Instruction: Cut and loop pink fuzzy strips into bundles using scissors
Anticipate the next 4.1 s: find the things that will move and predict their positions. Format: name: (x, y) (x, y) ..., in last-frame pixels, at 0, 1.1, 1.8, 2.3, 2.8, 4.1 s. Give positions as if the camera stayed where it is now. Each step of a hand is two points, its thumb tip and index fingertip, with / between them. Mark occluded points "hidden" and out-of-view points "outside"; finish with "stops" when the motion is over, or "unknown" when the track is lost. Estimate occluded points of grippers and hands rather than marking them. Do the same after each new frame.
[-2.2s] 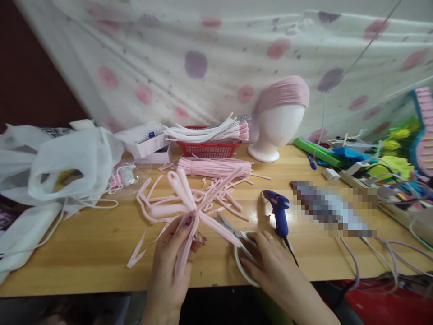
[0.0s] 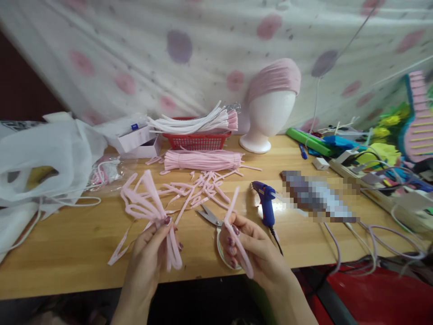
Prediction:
looped pink fuzzy strip bundle: (161, 219) (176, 210) (186, 228) (186, 228) (186, 228) (190, 229)
single pink fuzzy strip: (235, 237) (250, 225) (254, 252) (255, 252) (256, 275) hidden
left hand: (176, 220)/(174, 228) (193, 222)/(209, 202) (214, 247)/(222, 238) (215, 250)/(227, 256) (216, 269)/(232, 271) (184, 248)/(187, 252)
right hand: (233, 232)/(228, 231) (224, 228)/(230, 218) (229, 239)/(224, 247) (232, 254)/(225, 259) (238, 267)/(231, 274) (200, 218)/(194, 221)

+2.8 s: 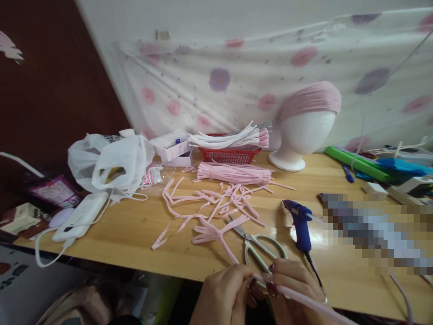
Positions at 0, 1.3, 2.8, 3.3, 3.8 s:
looped pink fuzzy strip bundle: (218, 234) (220, 236) (269, 257) (256, 252) (257, 259)
left hand: (247, 278)/(264, 287) (215, 252)/(216, 258) (262, 265)/(264, 280) (250, 258)/(244, 273) (245, 237)/(242, 251)
right hand: (271, 282)/(265, 284) (229, 228)/(223, 230) (254, 249)/(258, 268) (265, 229)/(265, 256) (265, 237)/(265, 255)

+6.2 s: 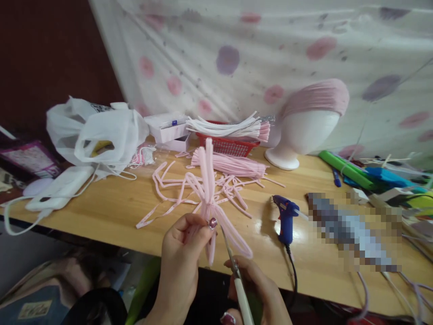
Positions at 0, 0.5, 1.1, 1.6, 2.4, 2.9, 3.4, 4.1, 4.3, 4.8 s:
white-handled scissors: (251, 271) (244, 280) (245, 281) (245, 280) (244, 280) (243, 281) (243, 282) (242, 281) (252, 254) (261, 234)
looped pink fuzzy strip bundle: (209, 208) (221, 210) (222, 213) (221, 212) (224, 213) (221, 215) (221, 215) (217, 212) (207, 207) (215, 210)
left hand: (216, 225)/(203, 225) (219, 237)/(210, 238) (223, 236)/(214, 238) (223, 236)/(215, 236) (228, 234)/(214, 239) (225, 236)/(211, 245) (226, 238)/(211, 245) (220, 231)/(207, 238) (209, 222)/(195, 228) (223, 222)/(216, 216)

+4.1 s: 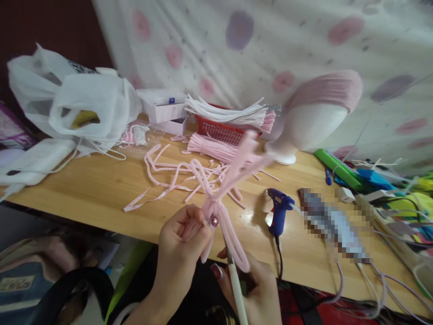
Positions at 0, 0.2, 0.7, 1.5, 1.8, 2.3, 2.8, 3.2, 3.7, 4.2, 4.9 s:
white-handled scissors: (233, 269) (243, 243) (253, 225) stops
looped pink fuzzy strip bundle: (214, 200) (203, 195) (211, 199) (229, 210) (232, 220) (231, 216) (231, 218) (230, 219) (235, 219) (227, 217) (232, 220)
left hand: (216, 221)/(201, 227) (205, 210)/(189, 215) (220, 211)/(211, 204) (236, 216)/(231, 228) (236, 224)/(227, 240) (225, 218)/(215, 232) (227, 221)/(212, 232) (226, 225)/(208, 231) (231, 226)/(207, 235) (232, 224)/(205, 234) (229, 226)/(207, 239)
right hand: (212, 267)/(215, 267) (237, 245)/(235, 235) (272, 245)/(259, 228) (230, 218)/(229, 238) (239, 226)/(239, 249) (245, 223)/(256, 244) (241, 221)/(251, 244) (243, 218)/(251, 243) (253, 220)/(259, 244) (249, 218)/(253, 244) (257, 223)/(260, 253)

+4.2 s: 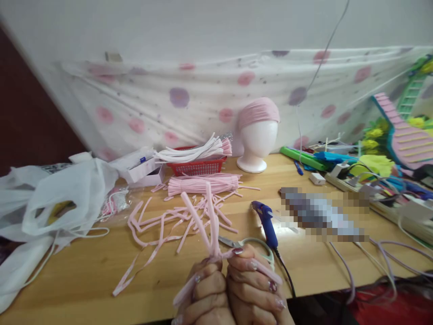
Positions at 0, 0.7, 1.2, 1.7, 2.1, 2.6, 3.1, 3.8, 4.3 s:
looped pink fuzzy strip bundle: (216, 254) (218, 256) (214, 259) (211, 260) (212, 258) (201, 261) (214, 249) (210, 252) (207, 253)
left hand: (218, 260)/(195, 285) (215, 264)/(199, 289) (222, 252)/(196, 237) (215, 254)/(215, 255) (210, 258)/(215, 263) (204, 256)/(203, 261) (211, 264)/(213, 250) (217, 256)/(213, 253) (208, 251)/(209, 258)
right hand: (241, 243)/(250, 272) (240, 248)/(254, 280) (222, 270)/(234, 309) (221, 266)/(225, 295) (217, 260)/(216, 284) (209, 257)/(202, 269) (213, 266)/(214, 282) (224, 264)/(222, 275) (226, 258)/(225, 272)

